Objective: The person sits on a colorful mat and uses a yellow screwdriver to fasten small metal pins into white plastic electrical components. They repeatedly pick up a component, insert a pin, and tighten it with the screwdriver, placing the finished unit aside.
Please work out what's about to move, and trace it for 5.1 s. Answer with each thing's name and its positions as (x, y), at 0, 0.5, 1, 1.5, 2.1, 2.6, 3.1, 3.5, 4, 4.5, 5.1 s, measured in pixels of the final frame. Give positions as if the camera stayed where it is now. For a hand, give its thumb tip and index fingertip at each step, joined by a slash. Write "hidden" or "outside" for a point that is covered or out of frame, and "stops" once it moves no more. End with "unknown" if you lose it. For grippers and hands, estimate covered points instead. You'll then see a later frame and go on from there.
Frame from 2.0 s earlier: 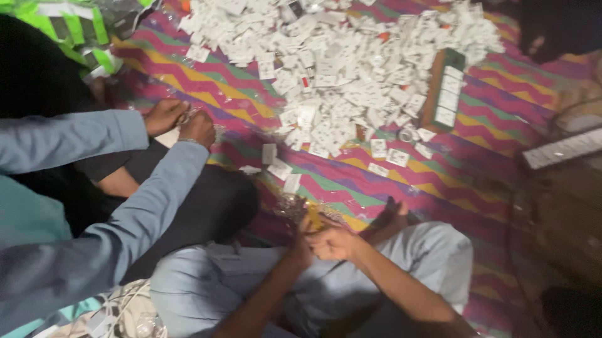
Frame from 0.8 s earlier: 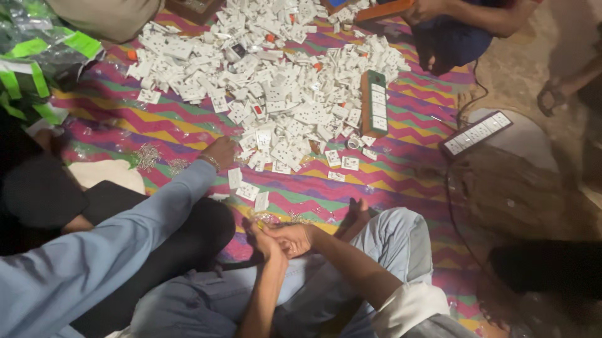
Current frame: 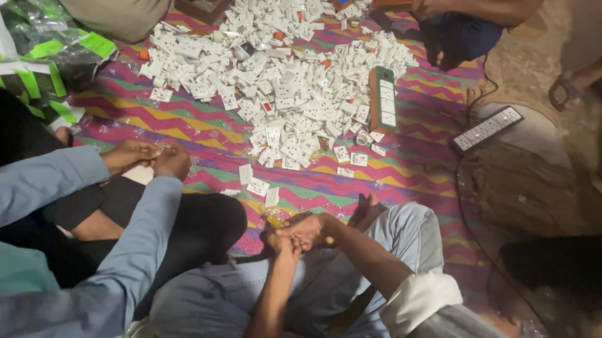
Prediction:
yellow screwdriver: (274, 222) (274, 220) (265, 220) (266, 225) (268, 223) (268, 222) (270, 221) (271, 218) (270, 217) (280, 210) (273, 217)
left hand: (164, 139)/(163, 139) (183, 165)/(177, 162) (195, 166)/(192, 166) (278, 193)/(281, 198) (284, 205)/(293, 212) (287, 207)/(293, 217) (289, 205)/(293, 212) (290, 202)/(292, 208) (284, 206)/(288, 217) (293, 211)/(302, 218) (288, 218)/(295, 221)
right hand: (277, 233)/(288, 249) (276, 234)/(282, 238) (284, 235)/(285, 240) (286, 237)/(295, 243) (288, 238)/(291, 238) (288, 237)/(292, 240) (285, 234)/(289, 239) (285, 230)/(288, 233) (287, 227)/(290, 230) (295, 237)/(293, 246) (290, 254)/(283, 247)

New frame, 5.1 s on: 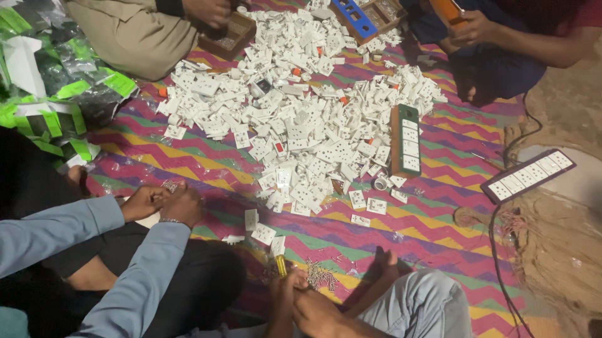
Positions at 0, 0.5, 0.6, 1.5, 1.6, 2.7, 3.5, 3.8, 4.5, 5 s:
yellow screwdriver: (281, 266) (281, 267) (280, 262) (293, 253) (298, 250) (306, 273) (301, 271) (301, 274) (303, 281) hidden
left hand: (296, 269)/(305, 272) (298, 270)/(304, 274) (296, 267)/(303, 271) (284, 262)/(292, 265) (284, 264)/(293, 265) (282, 259)/(290, 257) (278, 256)/(287, 255) (283, 260)/(292, 263) (294, 259)/(298, 263) (184, 196)/(182, 190)
right hand: (295, 314)/(289, 303) (301, 314)/(295, 308) (297, 306)/(289, 305) (303, 272)/(298, 281) (308, 271)/(302, 277) (310, 267)/(297, 258) (303, 281)/(290, 279) (302, 275)/(295, 271) (297, 284)/(289, 278) (298, 267)/(289, 264)

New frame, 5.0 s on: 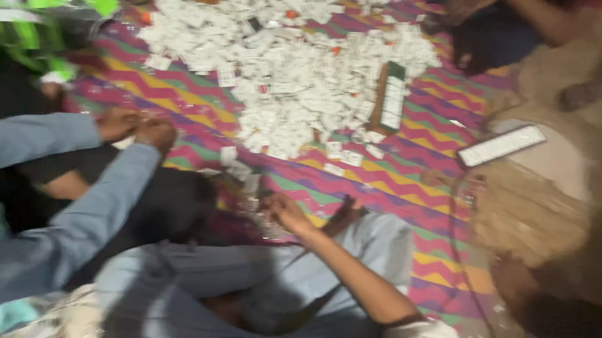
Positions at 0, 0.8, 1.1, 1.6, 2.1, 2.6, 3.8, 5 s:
left hand: (163, 125)/(161, 120) (173, 144)/(171, 142) (174, 139)/(171, 137) (173, 146)/(168, 144) (183, 146)/(181, 144) (190, 143)/(188, 142) (192, 151)/(188, 151) (213, 142)/(212, 145)
right hand: (269, 204)/(261, 201) (268, 209)/(267, 200) (266, 199)/(263, 207) (266, 205)/(262, 201) (264, 207)/(264, 208) (263, 214)/(264, 212) (263, 216)/(260, 208) (269, 211)/(263, 199)

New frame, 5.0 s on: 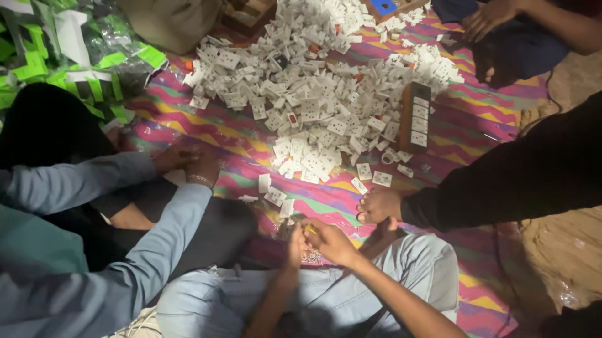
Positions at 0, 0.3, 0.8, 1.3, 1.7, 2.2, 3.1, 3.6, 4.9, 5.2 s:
left hand: (250, 170)/(249, 173) (289, 207)/(293, 209) (305, 217)/(310, 221) (306, 219)/(308, 225) (307, 220)/(308, 225) (306, 219)/(307, 226) (306, 219)/(308, 225) (307, 220)/(308, 227) (290, 217)/(293, 218) (281, 218)/(286, 222)
right hand: (306, 233)/(299, 222) (306, 244)/(300, 224) (312, 235)/(307, 216) (311, 234)/(307, 214) (311, 233)/(307, 214) (312, 232)/(308, 212) (311, 233)/(307, 214) (312, 232)/(307, 214) (310, 234)/(310, 221) (310, 236)/(309, 224)

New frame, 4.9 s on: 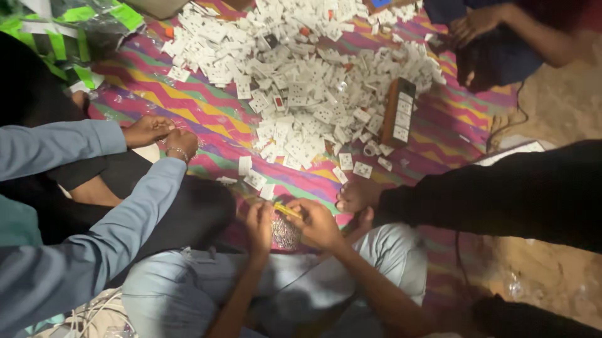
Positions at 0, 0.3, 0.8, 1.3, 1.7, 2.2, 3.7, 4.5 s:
small metal pin piece: (267, 202) (262, 204) (255, 204) stops
left hand: (268, 202)/(271, 203) (259, 203)/(263, 207) (252, 203)/(256, 208) stops

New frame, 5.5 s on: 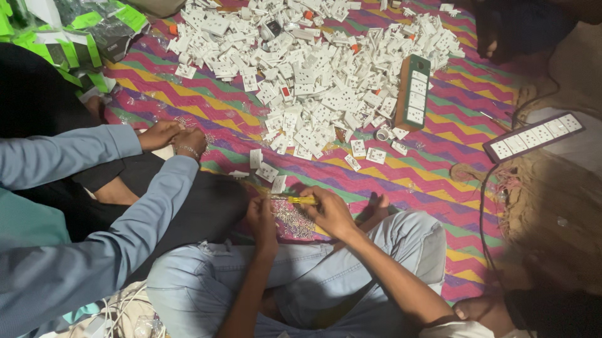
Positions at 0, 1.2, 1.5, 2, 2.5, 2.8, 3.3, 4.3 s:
yellow screwdriver: (300, 199) (301, 198) (301, 198) (301, 200) (303, 198) (306, 194) (370, 157) (375, 156)
left hand: (266, 198)/(269, 200) (267, 198)/(268, 202) (267, 199)/(269, 202) (267, 196)/(269, 200) (217, 134)/(214, 137) (192, 128)/(192, 126) (197, 126)/(196, 126) (199, 133)/(191, 131)
right hand: (305, 208)/(304, 195) (303, 205)/(304, 192) (304, 205)/(304, 191) (299, 208)/(304, 192) (301, 206)/(302, 195) (306, 199)/(306, 190) (376, 157)/(366, 158) (381, 156)/(371, 154)

